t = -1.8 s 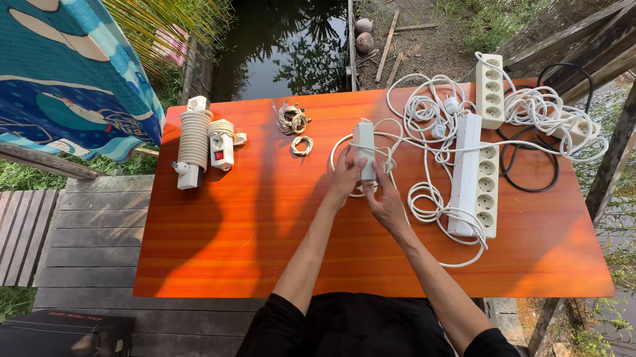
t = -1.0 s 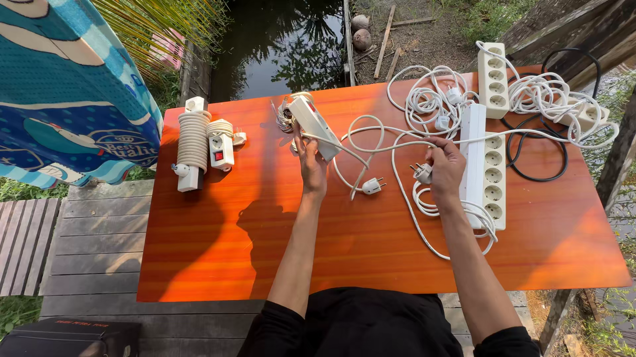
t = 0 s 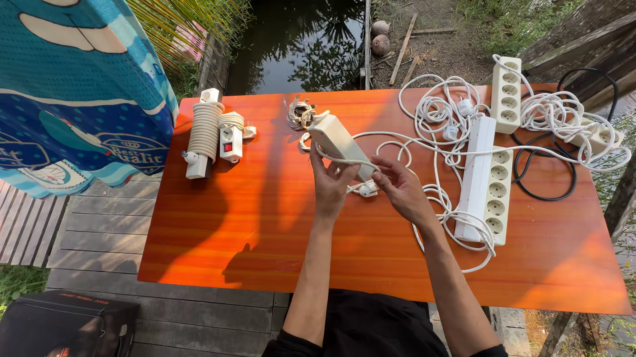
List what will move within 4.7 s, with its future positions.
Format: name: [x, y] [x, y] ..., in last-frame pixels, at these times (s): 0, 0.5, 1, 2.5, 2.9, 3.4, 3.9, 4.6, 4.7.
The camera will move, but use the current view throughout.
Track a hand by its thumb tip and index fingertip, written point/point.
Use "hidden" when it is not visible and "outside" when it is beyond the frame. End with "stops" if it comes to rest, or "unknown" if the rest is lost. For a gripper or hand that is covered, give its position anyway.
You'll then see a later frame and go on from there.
small white power strip with red switch and cord: [341, 147] [348, 165] [346, 168] [327, 175] [353, 190] [355, 192] [351, 179] [343, 181] [344, 181]
left hand: [354, 167]/[322, 138] [343, 173]/[335, 152] [348, 178]/[336, 156] [354, 193]/[350, 151] [363, 207]/[362, 165] [368, 206]/[364, 172] [359, 192]/[361, 163] [351, 192]/[354, 161] [352, 193]/[354, 162]
right hand: [376, 175]/[372, 160] [381, 187]/[371, 186] [386, 177]/[396, 152] [385, 163]/[384, 185] [384, 163]/[385, 187] [381, 159]/[385, 183] [378, 166]/[379, 180] [367, 178]/[365, 167] [368, 178]/[366, 168]

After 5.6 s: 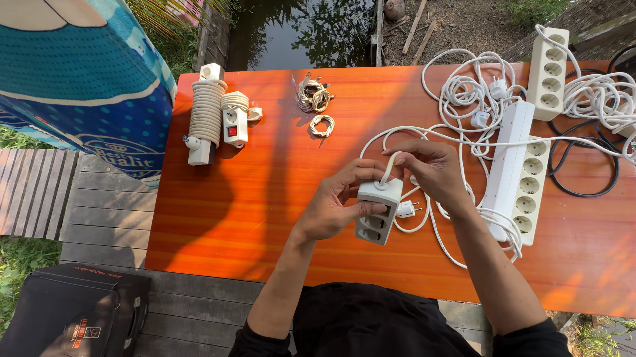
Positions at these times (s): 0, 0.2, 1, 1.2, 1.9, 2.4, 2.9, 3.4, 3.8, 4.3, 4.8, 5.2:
small white power strip with red switch and cord: [378, 210] [378, 207] [359, 182] [358, 180] [369, 184] [376, 187] [349, 175] [329, 158] [332, 162] [353, 162] [373, 179] [371, 200]
left hand: [382, 213]/[387, 181] [379, 214]/[381, 179] [333, 166]/[331, 136] [333, 162]/[330, 133] [351, 183]/[323, 137] [361, 188]/[339, 151] [355, 164]/[342, 143] [312, 141]/[308, 128] [320, 146]/[313, 132] [335, 147]/[323, 139] [389, 213]/[388, 148] [385, 228]/[399, 203]
right hand: [397, 156]/[390, 153] [386, 155]/[376, 155] [402, 210]/[375, 179] [387, 240]/[375, 186] [388, 233]/[384, 211] [396, 232]/[392, 206] [372, 223]/[371, 196] [356, 198]/[362, 179] [362, 187]/[369, 151] [380, 182]/[382, 158] [382, 198]/[376, 162] [392, 216]/[376, 189]

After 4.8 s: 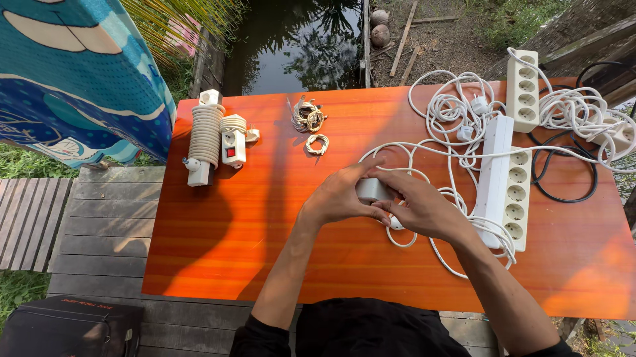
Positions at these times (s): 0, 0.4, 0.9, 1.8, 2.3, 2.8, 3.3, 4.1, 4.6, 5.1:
small white power strip with red switch and cord: [370, 190] [369, 210] [356, 196] [348, 177] [351, 174] [365, 176] [368, 177] [348, 199] [351, 194] [333, 190]
long white cable with plug: hidden hidden hidden [475, 185] [507, 152] [443, 174] [433, 166] [379, 171] [378, 166] [458, 122]
left hand: [386, 222]/[383, 161] [383, 236]/[395, 213] [374, 206]/[382, 177] [365, 170]/[367, 150] [366, 163]/[367, 148] [377, 164]/[381, 146] [375, 153]/[387, 152] [349, 184]/[377, 186] [328, 158]/[367, 168] [311, 164]/[347, 166]
right hand: [379, 208]/[373, 174] [389, 225]/[373, 199] [399, 193]/[385, 178] [456, 112]/[450, 123] [499, 73]/[493, 74] [427, 112]/[428, 105] [464, 122]/[427, 127] [388, 180]/[383, 156] [374, 181]/[370, 166] [480, 132]/[471, 130]

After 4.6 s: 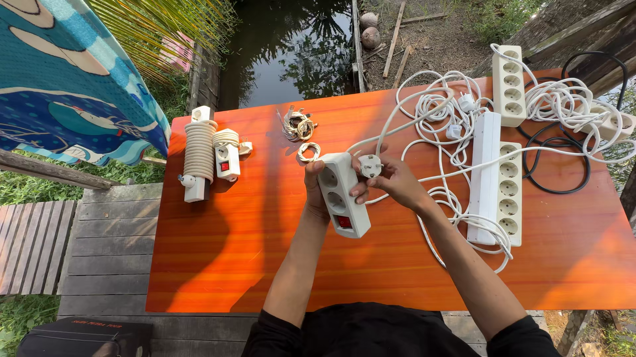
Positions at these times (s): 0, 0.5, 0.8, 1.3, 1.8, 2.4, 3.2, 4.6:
small white power strip with red switch and cord: [343, 195] [323, 193] [320, 190] [318, 193] [313, 188] [311, 174] [320, 177] [314, 183]
long white cable with plug: [370, 166] [447, 115] [482, 129] [446, 143] [446, 143] [446, 143] [446, 143] [420, 144]
left hand: [317, 161]/[357, 169] [299, 168]/[336, 168] [294, 168]/[334, 163] [289, 172]/[331, 165] [280, 168]/[321, 158] [279, 154]/[316, 138] [296, 161]/[329, 143] [288, 167]/[320, 149]
right hand: [366, 180]/[362, 166] [470, 124]/[460, 123] [466, 151]/[472, 150] [398, 178]/[399, 172] [385, 178]/[403, 189] [380, 203]/[390, 183] [393, 176]/[399, 174] [408, 138]/[405, 136]

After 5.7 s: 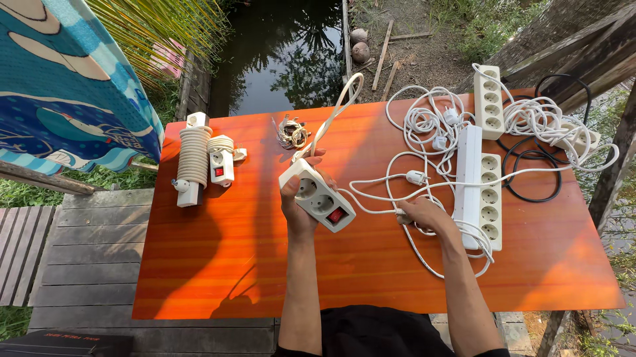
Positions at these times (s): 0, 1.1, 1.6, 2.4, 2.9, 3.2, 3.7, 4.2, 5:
small white power strip with red switch and cord: [317, 196] [334, 207] [297, 182] [350, 201] [360, 198] [360, 200] [363, 192] [352, 172] [331, 154]
left hand: [293, 178]/[319, 162] [320, 191]/[349, 176] [305, 168]/[300, 151] [364, 204]/[367, 185] [368, 212]/[367, 180] [368, 215]/[363, 181] [368, 207]/[363, 177] [365, 179]/[357, 158] [344, 159]/[338, 138]
right hand: [398, 201]/[406, 218] [358, 143]/[339, 129] [404, 156]/[390, 143] [373, 178]/[359, 160] [376, 184]/[368, 178] [373, 182]/[368, 176] [372, 173]/[371, 168] [370, 168]/[363, 164] [353, 183]/[350, 166]

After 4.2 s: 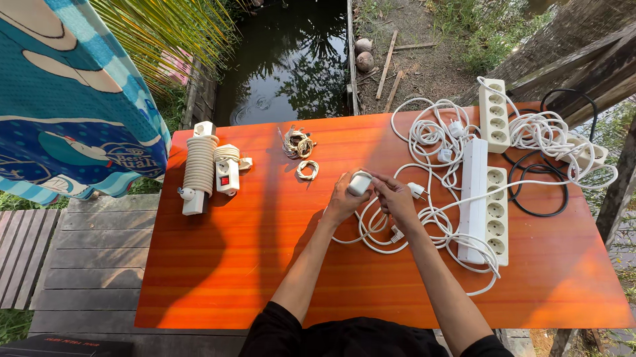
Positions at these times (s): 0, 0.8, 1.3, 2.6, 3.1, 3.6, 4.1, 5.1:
small white power strip with red switch and cord: [359, 184] [338, 166] [340, 172] [354, 182] [352, 179] [349, 179] [354, 179] [360, 182]
left hand: [371, 192]/[364, 170] [351, 172]/[346, 150] [334, 158]/[334, 151] [363, 191]/[356, 175] [360, 186]/[354, 171] [362, 182]/[347, 170] [367, 184]/[352, 167] [368, 187]/[362, 171]
right hand: [377, 182]/[370, 177] [358, 194]/[356, 177] [358, 192]/[356, 205] [361, 167]/[355, 163] [364, 169]/[359, 169] [362, 194]/[363, 176] [371, 189]/[369, 187] [361, 168]/[360, 166]

